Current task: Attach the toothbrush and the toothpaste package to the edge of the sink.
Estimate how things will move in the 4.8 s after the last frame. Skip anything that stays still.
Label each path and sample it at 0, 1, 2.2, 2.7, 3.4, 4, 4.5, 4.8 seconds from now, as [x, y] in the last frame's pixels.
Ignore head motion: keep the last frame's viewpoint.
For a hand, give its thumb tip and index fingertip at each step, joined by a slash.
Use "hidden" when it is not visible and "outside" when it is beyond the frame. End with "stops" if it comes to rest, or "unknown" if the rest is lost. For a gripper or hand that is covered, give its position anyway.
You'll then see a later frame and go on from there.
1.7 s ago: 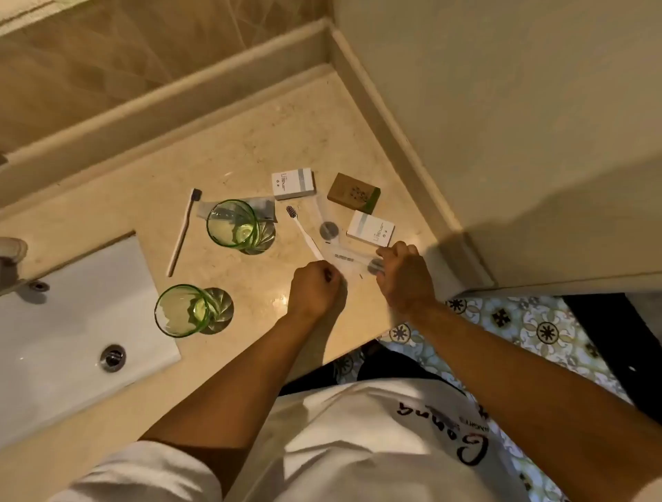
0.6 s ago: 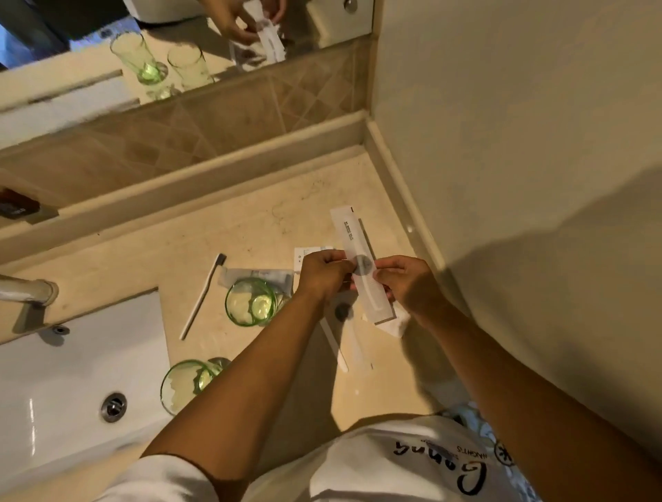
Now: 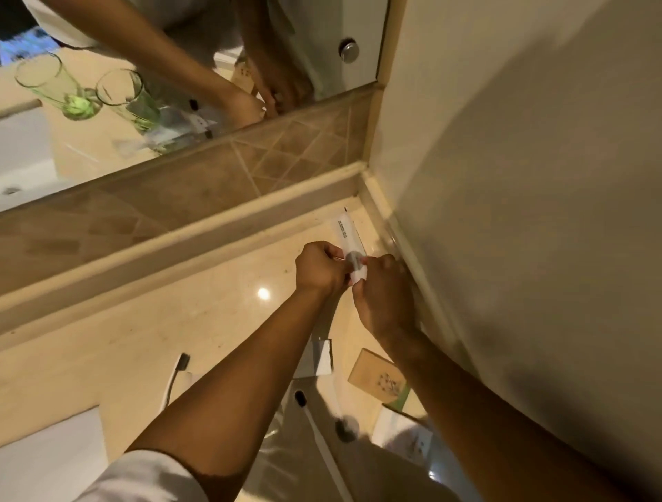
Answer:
long translucent packet with gray dot and black text: [355, 259] [367, 251] stops
long translucent packet with gray dot: [348, 430] [348, 430] [348, 430] [348, 430] [340, 440] [338, 440] [340, 447] [342, 454]
left hand: [350, 266]/[343, 264] [357, 261]/[354, 247] [347, 385]/[342, 346] outside outside [336, 479]/[344, 487] [336, 483]/[347, 483] [335, 464]/[335, 464]
right hand: [354, 280]/[366, 263] [362, 305]/[382, 276] [364, 423]/[369, 407] [326, 481]/[340, 457] [340, 476]/[358, 452] [345, 458]/[359, 455] [353, 464]/[355, 468] [353, 468]/[366, 478]

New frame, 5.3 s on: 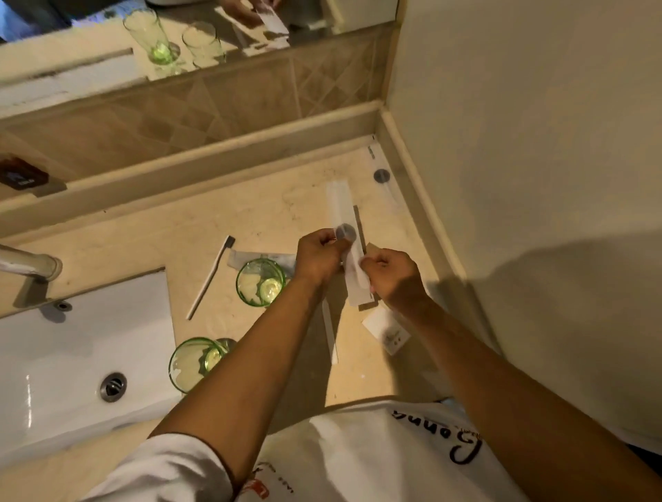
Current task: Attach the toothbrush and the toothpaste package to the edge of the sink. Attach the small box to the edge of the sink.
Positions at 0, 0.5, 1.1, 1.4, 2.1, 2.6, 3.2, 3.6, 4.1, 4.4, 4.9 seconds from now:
long translucent packet with gray dot: [349, 240] [352, 184] [346, 180] [350, 180] stops
small white box with gray stripe: [325, 246] [325, 246] [325, 246] [325, 246] [325, 246] [325, 246] [327, 246] [319, 210] [302, 169] [304, 165] [304, 164]
left hand: [348, 240]/[349, 245] [346, 195]/[345, 189] [338, 189]/[338, 187] [344, 188]/[342, 188] [348, 186]/[347, 188] [344, 205]/[340, 205] [314, 263]/[313, 238] [308, 215]/[301, 191] [288, 183]/[296, 179] [287, 181]/[298, 173] [290, 179]/[300, 171]
right hand: [364, 261]/[361, 267] [366, 196]/[365, 202] [360, 188]/[362, 195] [362, 190]/[368, 194] [367, 190]/[373, 194] [357, 212]/[357, 209] [337, 258]/[336, 232] [313, 228]/[330, 204] [292, 181]/[314, 170] [299, 178]/[313, 164] [306, 177]/[317, 162]

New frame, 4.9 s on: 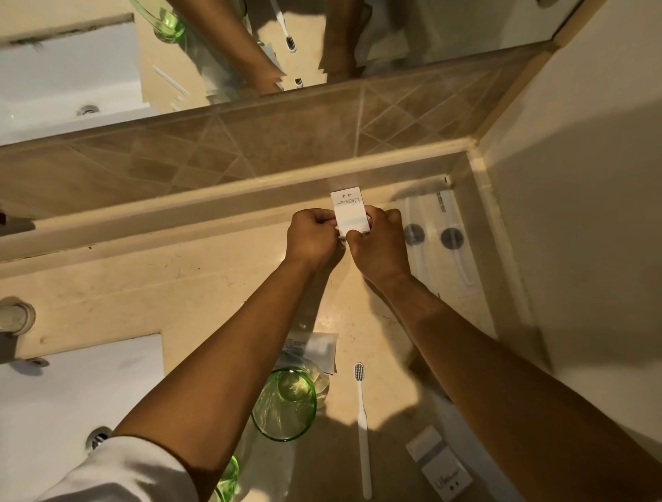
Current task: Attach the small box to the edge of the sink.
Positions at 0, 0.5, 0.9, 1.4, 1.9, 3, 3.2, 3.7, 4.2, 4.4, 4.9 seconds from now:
small white box with gray stripe: [350, 211] [368, 208] stops
small white box with gray stripe: [439, 463] [439, 463] [439, 463] [439, 463] [439, 463] [404, 378] [365, 299] [332, 235] [337, 230] [339, 229] [339, 222]
left hand: [330, 234]/[345, 223] [348, 230]/[364, 221] [348, 233]/[364, 221] [338, 227]/[346, 219] [409, 390]/[427, 393] [388, 411]/[388, 378] [342, 323]/[336, 289] [315, 256]/[315, 234] [324, 241]/[316, 218] [339, 252]/[329, 219] [339, 248]/[335, 219]
right hand: [351, 230]/[366, 207] [369, 227]/[384, 208] [372, 225]/[386, 207] [383, 229]/[398, 208] [453, 381]/[450, 371] [404, 411]/[410, 360] [367, 335]/[368, 289] [340, 259]/[345, 222] [353, 249]/[364, 217] [363, 249]/[371, 218] [364, 243]/[375, 214]

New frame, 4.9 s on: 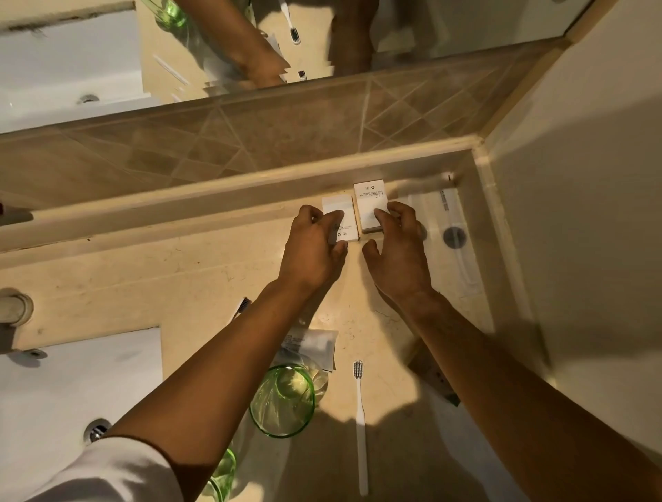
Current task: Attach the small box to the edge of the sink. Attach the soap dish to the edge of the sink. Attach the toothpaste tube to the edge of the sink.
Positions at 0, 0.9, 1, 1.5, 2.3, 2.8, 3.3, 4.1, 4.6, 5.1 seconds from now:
brown soap box with green edge: [430, 373] [430, 373] [430, 373] [430, 373] [428, 327] [360, 207] [356, 198] stops
frosted sachet with dark item inside: [306, 347] [306, 347] [306, 347] [306, 347] [306, 347] [306, 347] [306, 347] [306, 347] [306, 347] [283, 359]
left hand: [340, 245]/[337, 215] [346, 237]/[339, 206] [349, 241]/[340, 205] [412, 308]/[408, 301] [406, 321]/[395, 308] [337, 223]/[333, 208] [334, 215]/[334, 209] [326, 214]/[312, 197] [236, 375]/[239, 362] [223, 370]/[230, 352]
right hand: [366, 240]/[377, 211] [367, 239]/[377, 209] [367, 240]/[380, 208] [447, 327]/[445, 310] [439, 338]/[460, 313] [382, 219]/[390, 192] [380, 211]/[382, 186] [389, 226]/[400, 197] [361, 382]/[350, 366] [325, 367]/[326, 338]

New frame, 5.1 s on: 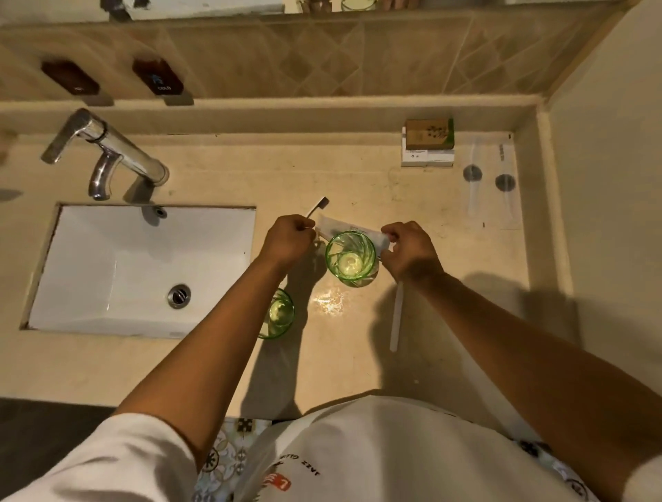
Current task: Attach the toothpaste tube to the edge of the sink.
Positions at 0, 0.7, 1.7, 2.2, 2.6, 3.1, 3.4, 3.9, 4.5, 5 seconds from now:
frosted sachet with dark item inside: [354, 235] [363, 216] [379, 163] [381, 163] [377, 166] [377, 164] [376, 165] [376, 164] [376, 164] [378, 149]
left hand: [309, 232]/[312, 226] [341, 211]/[338, 204] [372, 165]/[367, 169] [376, 134]/[368, 147] [362, 131]/[359, 141] [376, 183]/[370, 151] [379, 181]/[370, 148] [379, 177]/[369, 147] [378, 174]/[370, 146] [365, 168]/[358, 158]
right hand: [382, 251]/[386, 233] [378, 230]/[382, 231] [391, 178]/[393, 180] [387, 180]/[397, 177] [385, 180]/[395, 176] [387, 183]/[394, 168] [387, 181]/[392, 166] [386, 179]/[392, 165] [387, 174]/[393, 161] [395, 193]/[391, 185]

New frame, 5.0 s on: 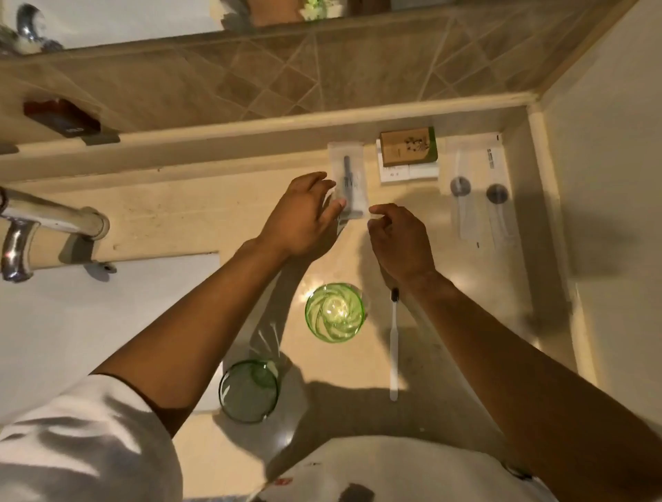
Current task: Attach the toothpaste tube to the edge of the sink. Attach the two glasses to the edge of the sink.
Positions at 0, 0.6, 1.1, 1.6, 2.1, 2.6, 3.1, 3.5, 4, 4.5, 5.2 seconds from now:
green drinking glass: [335, 312] [337, 316] [324, 301] [271, 203] [279, 163] [283, 155] [286, 155] stops
green drinking glass: [250, 389] [250, 389] [250, 389] [250, 389] [250, 389] [250, 389] [250, 389] [250, 389] [250, 389] [250, 389] [236, 347]
left hand: [337, 204]/[329, 189] [310, 307]/[319, 305] [287, 294]/[307, 291] [251, 236]/[244, 191] [262, 193]/[255, 146] [268, 184]/[262, 141] [275, 184]/[268, 144] [278, 188]/[268, 150] [217, 264]/[225, 247] [216, 423]/[219, 381] [218, 370]/[213, 324]
right hand: [376, 226]/[371, 215] [357, 344]/[352, 295] [345, 330]/[332, 283] [288, 232]/[283, 193] [290, 187]/[292, 152] [297, 180]/[300, 146] [299, 178]/[302, 143] [303, 177]/[307, 146] [306, 285]/[297, 267] [284, 413]/[276, 363] [247, 371]/[247, 321]

